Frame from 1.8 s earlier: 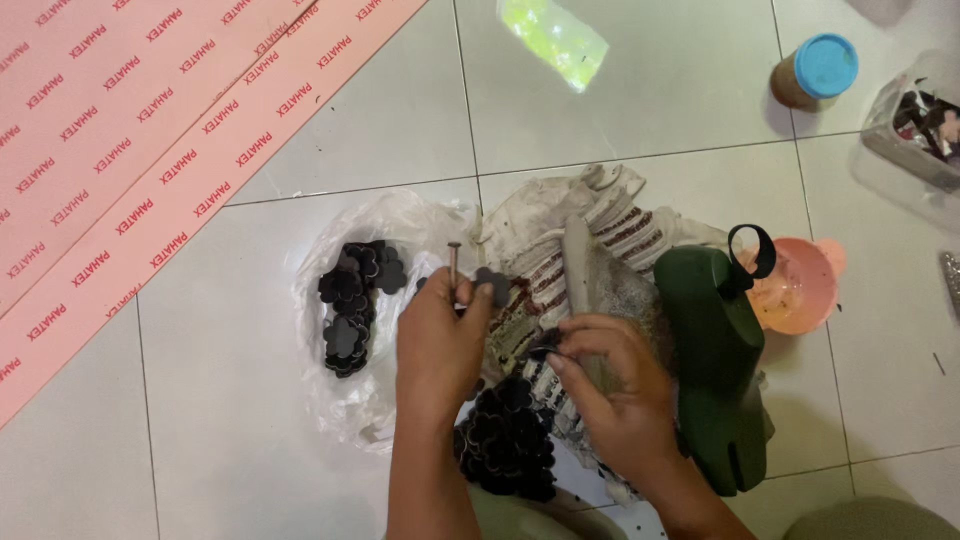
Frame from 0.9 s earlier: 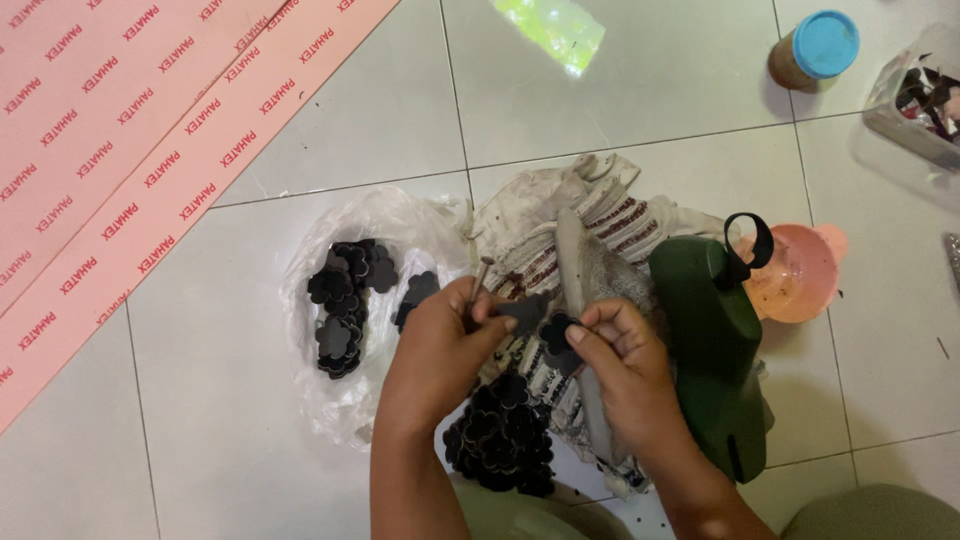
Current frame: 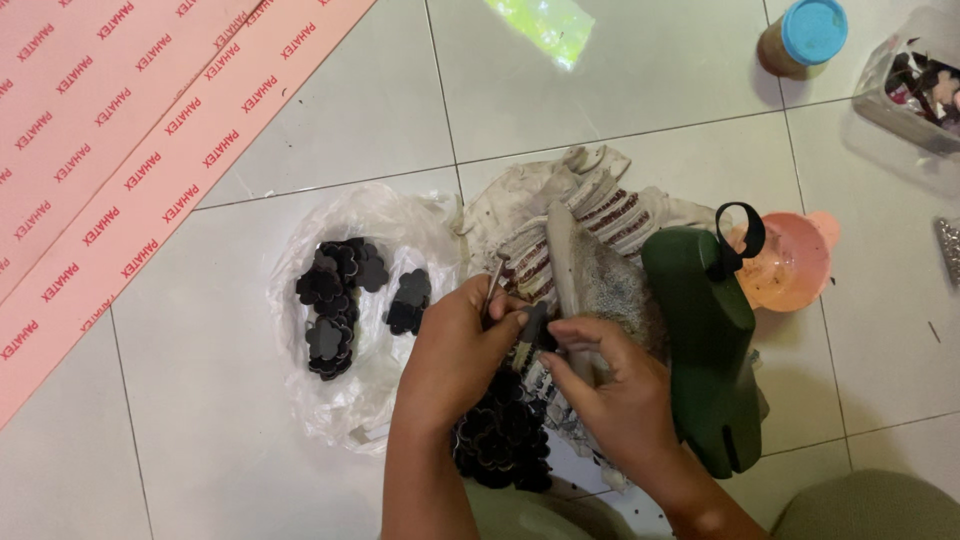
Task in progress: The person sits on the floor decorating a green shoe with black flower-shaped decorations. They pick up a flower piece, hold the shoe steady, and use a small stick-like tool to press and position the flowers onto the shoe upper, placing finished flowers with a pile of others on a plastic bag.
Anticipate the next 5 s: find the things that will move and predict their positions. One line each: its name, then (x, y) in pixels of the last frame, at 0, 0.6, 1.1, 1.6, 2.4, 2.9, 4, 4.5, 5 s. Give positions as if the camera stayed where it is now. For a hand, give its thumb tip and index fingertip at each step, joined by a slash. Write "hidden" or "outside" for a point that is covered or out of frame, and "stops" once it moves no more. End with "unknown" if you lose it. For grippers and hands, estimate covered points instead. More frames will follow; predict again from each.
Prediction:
green shoe last: (703, 342) (703, 342) (703, 342) (703, 342) (703, 342) (714, 321) hidden (951, 499) (714, 317)
metal hole punch: (492, 285) (485, 274) (581, 270) (586, 273) (651, 295) (655, 306) (649, 309) (651, 309) (644, 312)
black flower cutout: (537, 327) (614, 306) (611, 309) (611, 309) hidden hidden hidden hidden (660, 334)
left hand: (520, 318)/(490, 327) (491, 298)/(472, 305) (587, 283)/(598, 266) (608, 288)/(620, 287) (643, 310)/(651, 291) (628, 326)/(655, 298) (628, 325)/(649, 304) (628, 323)/(649, 304) (648, 330)/(666, 310)
right hand: (548, 361)/(564, 329) (633, 321)/(650, 306) (616, 367)/(625, 352) (599, 380)/(610, 368) (632, 386)/(653, 362) (687, 404)/(768, 327) (833, 513)/(947, 382) (795, 490)/(899, 382) (687, 390)/(769, 322)

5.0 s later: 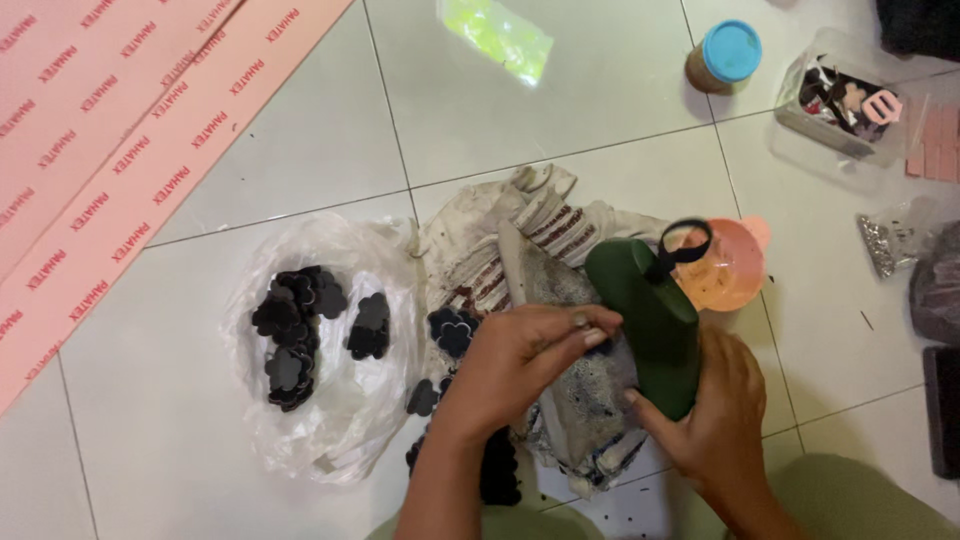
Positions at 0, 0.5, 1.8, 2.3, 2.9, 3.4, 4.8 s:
metal hole punch: (582, 322) (599, 356) (271, 284) (308, 274) (540, 292) (541, 290) (589, 328)
black flower cutout: (600, 342) (610, 383) hidden hidden hidden hidden hidden
black flower cutout: (450, 328) (450, 328) (441, 327) (468, 345) (560, 326) (560, 326) hidden
left hand: (586, 340)/(602, 320) (610, 373)/(626, 356) (272, 269)/(273, 246) (311, 262)/(312, 241) (555, 307)/(561, 305) (555, 302)/(564, 297) (566, 339)/(583, 315)
right hand: (635, 394)/(701, 324) (629, 385)/(641, 348) (448, 346)/(449, 317) (466, 354)/(470, 342) (616, 334)/(623, 313) (678, 320)/(689, 310) (627, 408)/(707, 329)

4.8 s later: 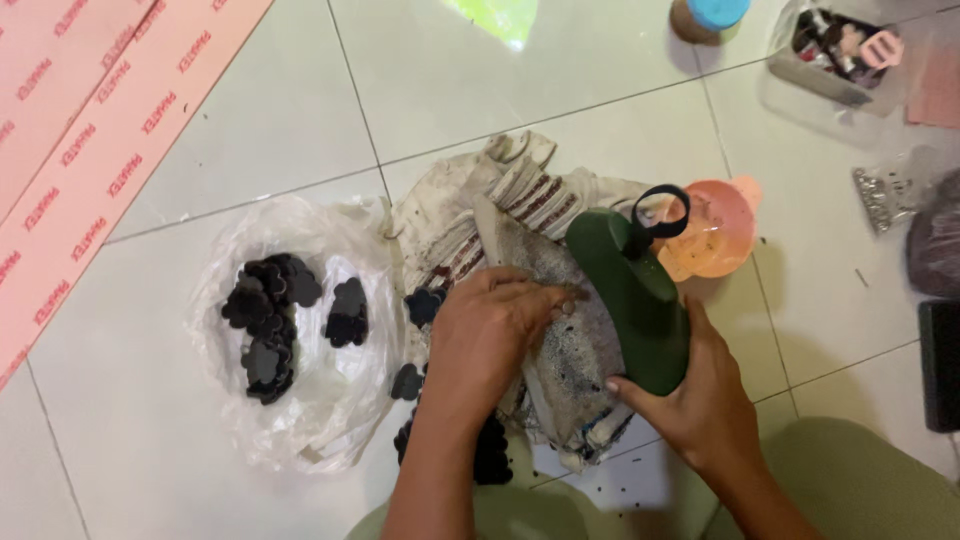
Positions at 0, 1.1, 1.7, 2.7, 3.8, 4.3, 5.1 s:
green shoe last: (633, 303) hidden hidden (576, 320) stops
metal hole punch: (567, 305) (562, 304) (566, 302) (554, 325) (223, 276) (273, 260) (496, 267)
black flower cutout: (423, 306) (423, 306) (423, 306) (423, 306) (416, 308) (456, 333) (541, 305)
left hand: (543, 318)/(560, 292) (549, 319)/(554, 303) (550, 316)/(556, 301) (576, 345)/(585, 332) (216, 263)/(225, 240) (268, 246)/(282, 224) (521, 277)/(526, 264)
right hand: (613, 383)/(694, 298) (870, 464)/(953, 328) (882, 447)/outside (612, 370)/(634, 340) (415, 316)/(408, 289) (437, 342)/(436, 325) (593, 332)/(608, 299)

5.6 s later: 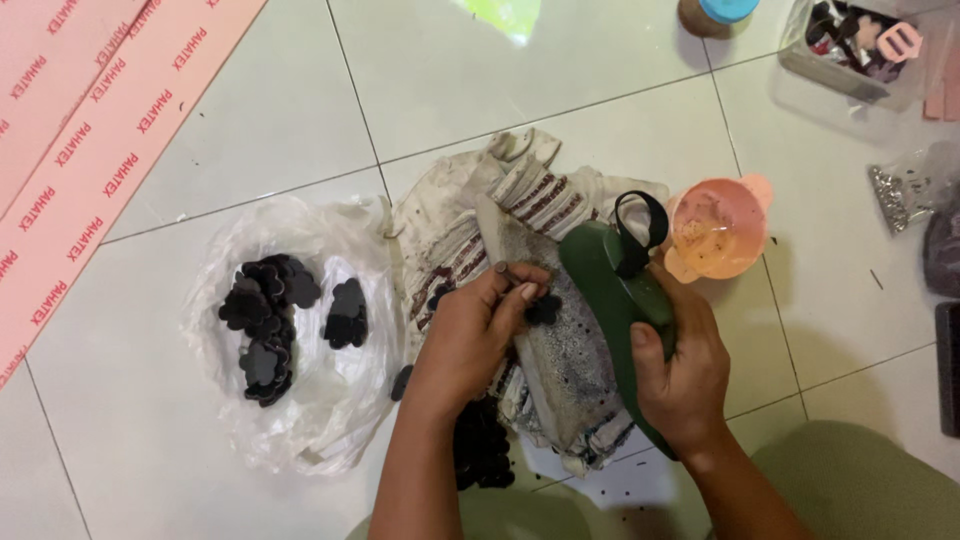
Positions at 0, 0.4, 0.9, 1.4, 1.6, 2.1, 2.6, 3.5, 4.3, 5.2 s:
green shoe last: (622, 312) (625, 311) (621, 313) (627, 321) (653, 315) (623, 382) (630, 364) (643, 330) (559, 328) (559, 328)
metal hole punch: (507, 278) (514, 280) (527, 289) (566, 306) (570, 305) (569, 306) (568, 307) (567, 307) (551, 326) (219, 285)
black flower cutout: (543, 307) (543, 307) (543, 307) hidden hidden hidden hidden hidden (585, 355) hidden
left hand: (530, 288)/(537, 279) (534, 291)/(540, 287) (543, 301)/(549, 291) (555, 326)/(574, 295) (554, 323)/(574, 294) (552, 323)/(563, 302) (550, 326)/(570, 301) (550, 327)/(566, 302) (567, 351)/(582, 329) (215, 270)/(213, 240)
right hand: (638, 322)/(662, 272) (639, 320)/(658, 272) (638, 318)/(657, 270) (626, 409)/(690, 308) (664, 411)/(716, 311) (625, 436)/(716, 331) (767, 398)/outside (616, 420)/(675, 326) (605, 361)/(622, 327) (427, 319)/(433, 294)

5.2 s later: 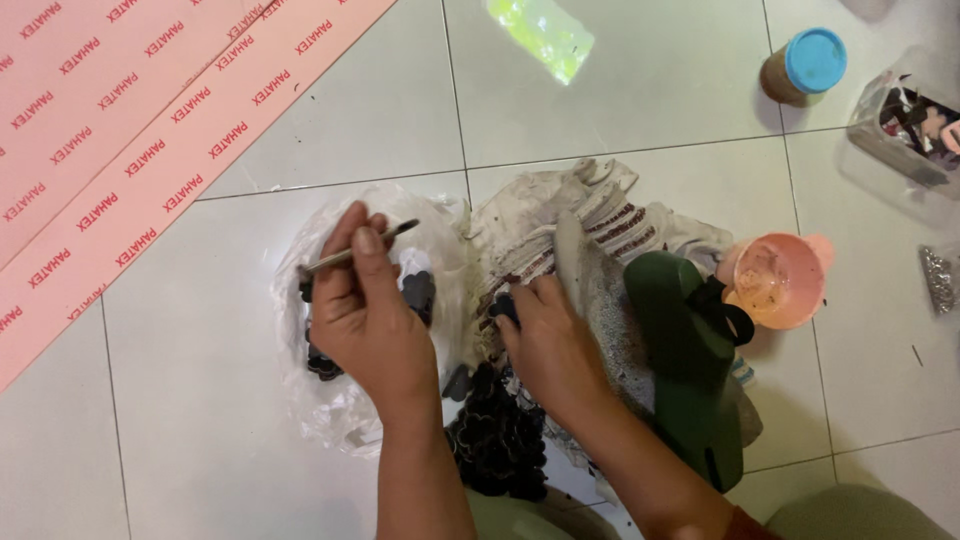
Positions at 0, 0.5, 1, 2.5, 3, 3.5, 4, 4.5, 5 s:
green shoe last: (687, 360) (687, 360) (723, 331) (733, 325) (885, 445) outside outside outside (717, 332)
metal hole punch: (357, 249) (516, 249) (592, 279) (659, 319) (661, 321) (662, 324) (657, 323) (657, 322) (645, 322)
black flower cutout: (504, 307) (609, 327) (625, 321) hidden hidden hidden hidden hidden hidden
left hand: (362, 235)/(357, 208) (539, 256)/(547, 237) (617, 293)/(628, 284) (642, 337)/(669, 306) (633, 337)/(634, 328) (635, 336)/(662, 314) (637, 335)/(654, 315) (638, 337)/(652, 318) (639, 333)/(656, 309)
right hand: (503, 320)/(512, 297) (614, 333)/(618, 311) (676, 396)/(763, 352) (675, 404)/(743, 336) (717, 437)/(845, 373) (785, 432)/outside (817, 438)/outside (817, 448)/outside (671, 403)/(745, 340)

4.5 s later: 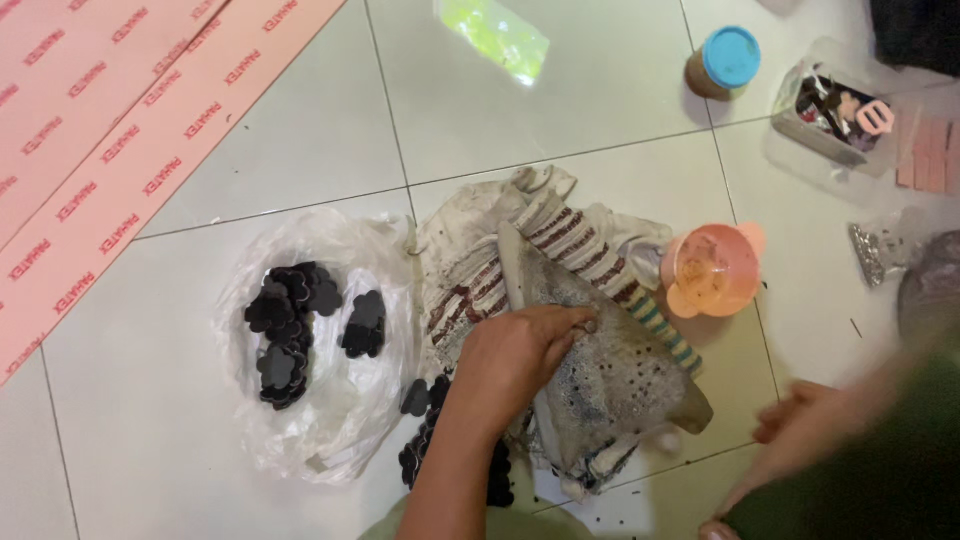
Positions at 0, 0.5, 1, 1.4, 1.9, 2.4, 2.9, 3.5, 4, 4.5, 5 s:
green shoe last: (878, 465) (632, 332) (625, 314) (625, 314) (625, 314) (625, 314) (625, 314) (643, 325) (867, 443) (869, 471) (625, 337)
metal hole punch: (588, 324) (577, 326) (567, 338) (526, 323) (546, 300) (553, 301) (552, 299) (585, 317) (601, 322) (597, 326) (553, 303)
black flower cutout: hidden hidden (604, 357) (567, 356) (562, 342) (567, 336) (570, 326) hidden hidden hidden (574, 320)
left hand: (571, 340)/(584, 321) (571, 337)/(587, 312) (593, 353)/(607, 344) (568, 324)/(557, 334) (553, 321)/(562, 314) (564, 316)/(564, 304) (564, 313)/(553, 319) (585, 329)/(596, 302) (579, 334)/(598, 312) (577, 337)/(593, 317) (565, 316)/(566, 308)
right hand: (732, 434)/(885, 381) (616, 399)/(677, 333) (609, 380)/(645, 328) (587, 365)/(610, 320) (577, 353)/(593, 313) (577, 350)/(602, 314) (671, 390)/(692, 365) (638, 398)/(684, 339) (748, 440)/(883, 357) (753, 455)/(902, 390) (613, 394)/(684, 330)

